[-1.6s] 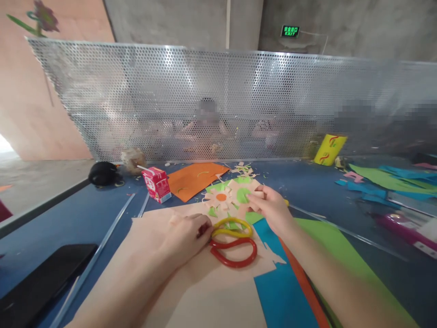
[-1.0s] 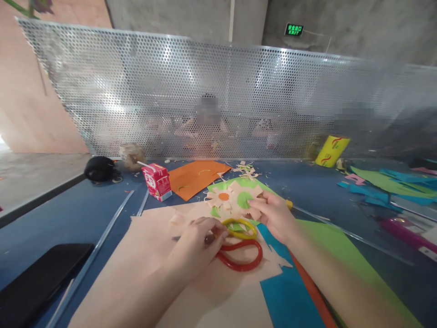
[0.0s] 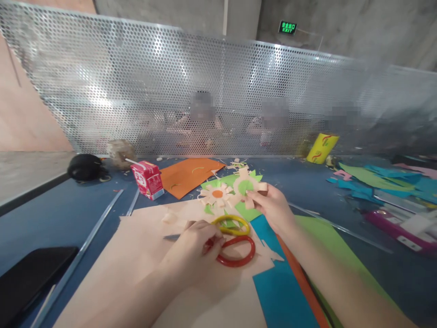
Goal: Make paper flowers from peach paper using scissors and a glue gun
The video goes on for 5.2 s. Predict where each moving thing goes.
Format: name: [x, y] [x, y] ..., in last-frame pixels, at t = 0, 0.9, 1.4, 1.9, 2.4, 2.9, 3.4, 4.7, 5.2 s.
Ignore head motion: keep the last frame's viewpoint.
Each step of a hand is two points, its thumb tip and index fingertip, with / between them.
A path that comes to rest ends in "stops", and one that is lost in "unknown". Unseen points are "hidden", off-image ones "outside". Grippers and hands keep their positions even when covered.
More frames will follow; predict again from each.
peach paper flower with green center: [246, 187] [248, 188] [242, 190] [239, 193] [235, 191] [234, 193] [232, 197] [221, 211] [226, 209]
small peach paper petal strip: [169, 217] [169, 217] [169, 217] [169, 217] [169, 217] [169, 217] [174, 223] [212, 247] [219, 252]
left hand: [219, 238]/[221, 247] [220, 235]/[221, 245] [221, 239]/[222, 251] [219, 228]/[221, 236] [230, 243]/[225, 258] [170, 213]/[170, 199] [168, 214]/[174, 217] [221, 229]/[216, 250] [228, 225]/[229, 240]
right hand: [247, 190]/[252, 188] [253, 185]/[255, 183] [254, 185]/[253, 186] [251, 184]/[247, 185] [245, 194]/[245, 189] [246, 198]/[248, 189] [245, 199]/[246, 192] [237, 206]/[238, 192] [238, 201]/[245, 190]

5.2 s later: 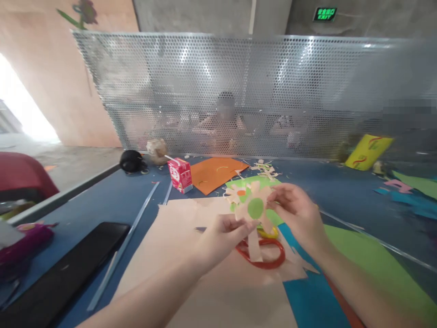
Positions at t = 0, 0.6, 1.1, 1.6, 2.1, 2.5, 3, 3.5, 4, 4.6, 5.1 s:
peach paper flower with green center: [255, 208] [290, 261] [269, 227] [260, 210] [252, 207] [252, 204] [248, 213] stops
small peach paper petal strip: [254, 246] hidden hidden [243, 244] [242, 239] [246, 238] [238, 211] [234, 214] [225, 207] stops
yellow hot glue gun: [321, 204] [321, 204] [321, 204] [321, 204] [321, 204] [321, 204] [293, 200] [296, 199] [285, 187] [267, 194] [264, 196]
left hand: [258, 222]/[258, 238] [275, 271]/[275, 282] [259, 238]/[265, 251] [249, 224]/[247, 237] [249, 222]/[248, 238] [249, 221]/[252, 231] [238, 212]/[236, 204] [236, 209]/[234, 201] [229, 198]/[229, 205] [224, 199]/[222, 212] [222, 201]/[223, 210]
right hand: [268, 200]/[275, 191] [273, 199]/[277, 202] [266, 227]/[262, 222] [261, 218]/[260, 214] [257, 220]/[255, 214] [259, 213]/[264, 216] [290, 191]/[292, 200] [293, 202]/[300, 210] [283, 194]/[281, 193] [268, 211]/[267, 212] [266, 211]/[271, 216]

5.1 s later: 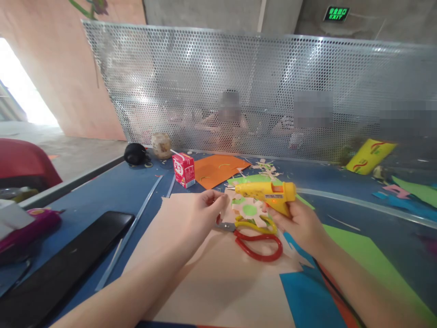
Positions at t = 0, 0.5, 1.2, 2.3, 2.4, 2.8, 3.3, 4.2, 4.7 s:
peach paper flower with green center: [249, 210] [249, 210] [249, 210] [249, 210] [249, 210] [253, 211] [257, 210] [282, 187] [283, 187]
small peach paper petal strip: [229, 200] [229, 201] [228, 198] [226, 197] [223, 196] [214, 187] [221, 192] [233, 216] hidden
yellow hot glue gun: [267, 192] [267, 193] [268, 192] [295, 196] [292, 198] [297, 199] stops
left hand: [226, 196]/[227, 204] [228, 197]/[225, 205] [226, 194]/[224, 208] [227, 190]/[226, 198] [225, 188]/[223, 197] [214, 180]/[215, 187] [224, 186]/[222, 195] [239, 202]/[237, 209] unknown
right hand: [268, 207]/[273, 213] [267, 207]/[272, 212] [269, 206]/[274, 213] [293, 197]/[297, 207] [295, 194]/[299, 199] [258, 216]/[262, 205] [261, 212]/[262, 203] [289, 189]/[293, 195] [288, 189]/[296, 195]

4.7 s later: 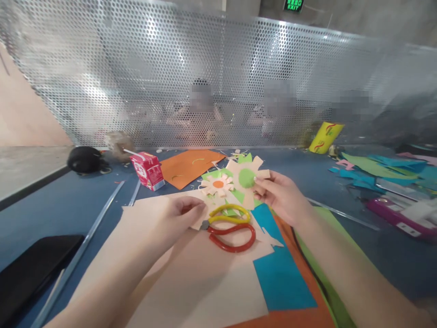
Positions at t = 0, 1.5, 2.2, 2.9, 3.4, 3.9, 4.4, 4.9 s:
peach paper flower with green center: [247, 178] [223, 199] [224, 199] stops
right hand: [253, 179]/[261, 183] [235, 200]/[240, 201] [236, 200]/[240, 201] [235, 200]/[240, 201] [233, 201]/[236, 199] stops

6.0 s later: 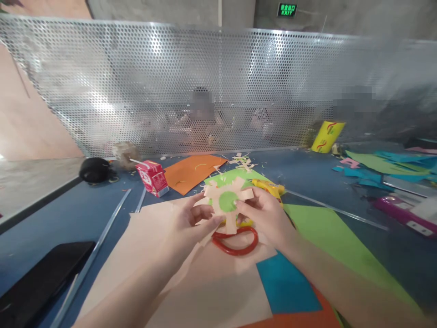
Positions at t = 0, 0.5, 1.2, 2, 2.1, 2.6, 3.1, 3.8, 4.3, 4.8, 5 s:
peach paper flower with green center: [228, 201] [236, 192] [231, 199] [227, 203] [227, 203] [226, 201] [223, 212] [219, 213] [213, 216] [195, 234] [196, 234]
small peach paper petal strip: [208, 235] [211, 234] [215, 233] [212, 238] [212, 239] [209, 234] hidden hidden hidden [194, 196] [195, 196]
yellow hot glue gun: [270, 189] [270, 189] [270, 189] [270, 189] [270, 189] [270, 189] [269, 190] [265, 180] [262, 172] [257, 186] [252, 191]
left hand: [225, 213]/[213, 196] [223, 216]/[217, 196] [224, 215]/[215, 201] [227, 214]/[221, 207] [227, 215]/[221, 208] [221, 209]/[212, 199] [218, 218]/[211, 197] [213, 205]/[218, 197] [210, 208]/[220, 208] [203, 197]/[203, 197] [204, 198]/[204, 198]
right hand: [235, 201]/[240, 202] [243, 193]/[249, 194] [237, 199]/[242, 199] [236, 203]/[238, 201] [235, 203]/[238, 200] [240, 192]/[238, 196] [269, 199]/[274, 201] [266, 190]/[268, 190] [256, 181]/[255, 176] [246, 201]/[247, 203] [244, 205]/[242, 205]

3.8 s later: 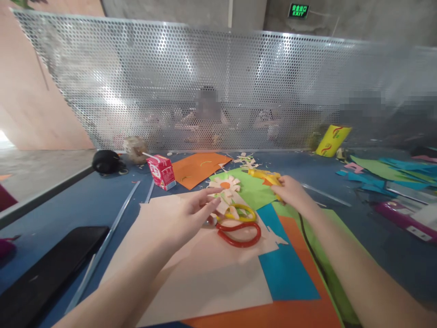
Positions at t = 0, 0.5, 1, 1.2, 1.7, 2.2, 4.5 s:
peach paper flower with green center: [225, 206] [219, 209] [203, 224] [204, 223] [205, 226] [205, 227] [218, 220]
small peach paper petal strip: hidden hidden [203, 189] [204, 189] [208, 195] [209, 194] [200, 209]
yellow hot glue gun: [268, 179] [267, 170] [262, 182] [257, 188] [254, 189] [254, 188] [285, 189]
left hand: [221, 198]/[224, 192] [217, 201]/[227, 202] [212, 190]/[211, 191] [213, 191]/[212, 192] [215, 195]/[214, 201] [214, 195]/[214, 203] [218, 202]/[214, 208]
right hand: [270, 188]/[271, 189] [261, 179]/[260, 174] [252, 196]/[252, 198] [250, 200]/[247, 200] [247, 201]/[244, 195] [248, 199]/[247, 197] [279, 176]/[284, 183]

